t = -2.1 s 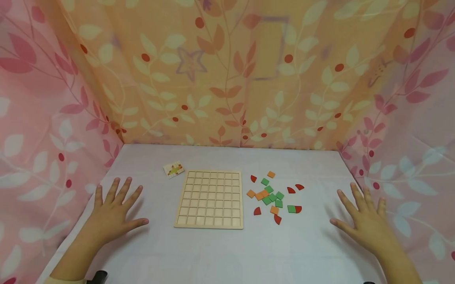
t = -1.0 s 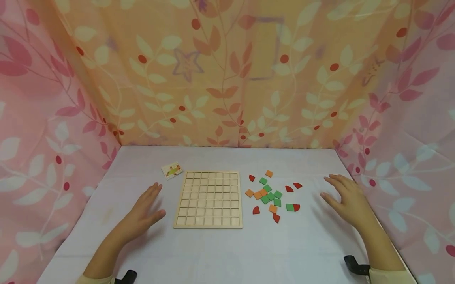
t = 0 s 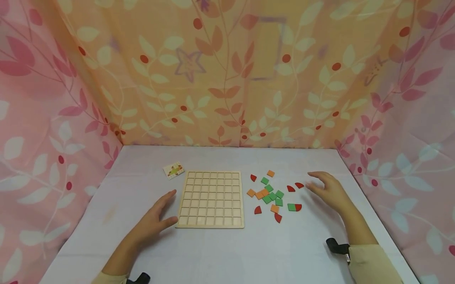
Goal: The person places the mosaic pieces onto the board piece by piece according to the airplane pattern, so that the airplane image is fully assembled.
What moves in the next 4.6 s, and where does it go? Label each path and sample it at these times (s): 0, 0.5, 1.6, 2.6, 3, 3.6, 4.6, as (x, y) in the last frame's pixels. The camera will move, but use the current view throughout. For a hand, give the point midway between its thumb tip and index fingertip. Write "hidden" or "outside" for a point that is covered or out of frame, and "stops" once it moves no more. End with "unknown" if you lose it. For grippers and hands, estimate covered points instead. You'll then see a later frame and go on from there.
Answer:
red quarter-circle mosaic piece: (299, 185) (299, 185) (299, 185) (299, 182) (292, 178) (275, 176) (246, 179)
left hand: (175, 206) (178, 212) (181, 215) stops
right hand: (308, 180) (300, 184) (297, 186) (297, 184) (290, 180) (272, 178) (242, 181)

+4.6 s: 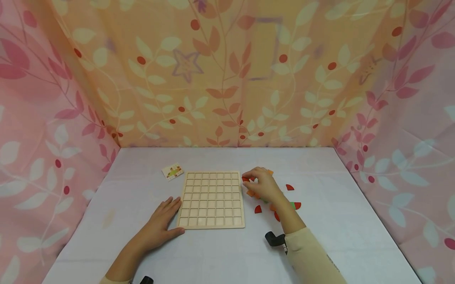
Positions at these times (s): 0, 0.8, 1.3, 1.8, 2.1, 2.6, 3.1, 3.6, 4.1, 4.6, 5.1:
red quarter-circle mosaic piece: (246, 179) (236, 184) (236, 186) stops
right hand: (242, 181) (232, 186) (231, 188) (231, 188) (231, 189) (231, 189) (231, 189) (233, 189) (238, 188) (253, 193) (257, 194)

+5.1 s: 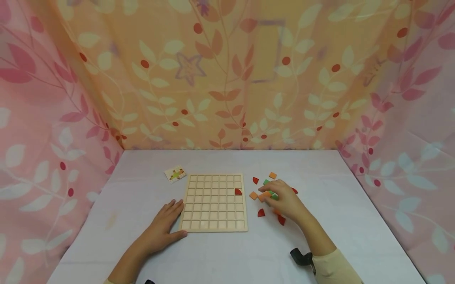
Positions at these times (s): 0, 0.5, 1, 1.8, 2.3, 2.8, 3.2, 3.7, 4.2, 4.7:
orange square mosaic piece: (262, 198) (262, 198) (262, 197) (262, 199) (262, 199) (261, 196) (264, 193) (255, 190) (244, 192) (240, 195)
right hand: (260, 196) (260, 197) (259, 197) (260, 199) (260, 200) (259, 197) (261, 194) (252, 191) (241, 192) (238, 196)

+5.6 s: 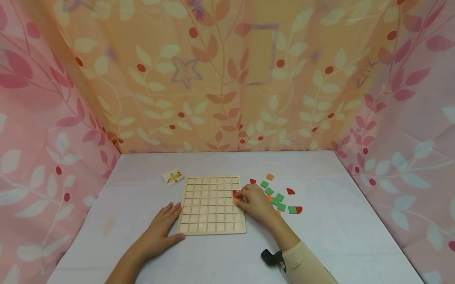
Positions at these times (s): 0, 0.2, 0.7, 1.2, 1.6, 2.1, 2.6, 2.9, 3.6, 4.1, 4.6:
right hand: (233, 201) (233, 201) (233, 201) (233, 201) (233, 201) (235, 201) (241, 195) (251, 186) (278, 181) (286, 186) (288, 192)

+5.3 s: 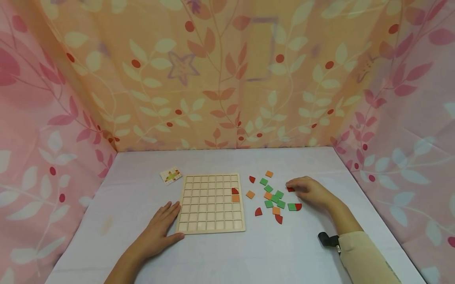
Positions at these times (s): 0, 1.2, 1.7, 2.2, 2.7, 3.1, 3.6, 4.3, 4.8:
red quarter-circle mosaic piece: (291, 189) (293, 190) (295, 190) (295, 191) (295, 191) (295, 191) (291, 188) (269, 184) (252, 188)
right hand: (292, 191) (292, 191) (295, 192) (295, 193) (294, 194) (294, 194) (290, 191) (267, 187) (251, 190)

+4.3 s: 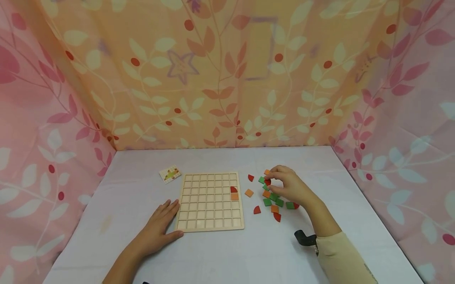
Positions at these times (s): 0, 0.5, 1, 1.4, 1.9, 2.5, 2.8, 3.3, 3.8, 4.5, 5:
red quarter-circle mosaic piece: (268, 182) (251, 186) (245, 192) (241, 197) (238, 201) (235, 204) stops
right hand: (266, 185) (250, 189) (243, 195) (239, 200) (235, 203) (233, 207) stops

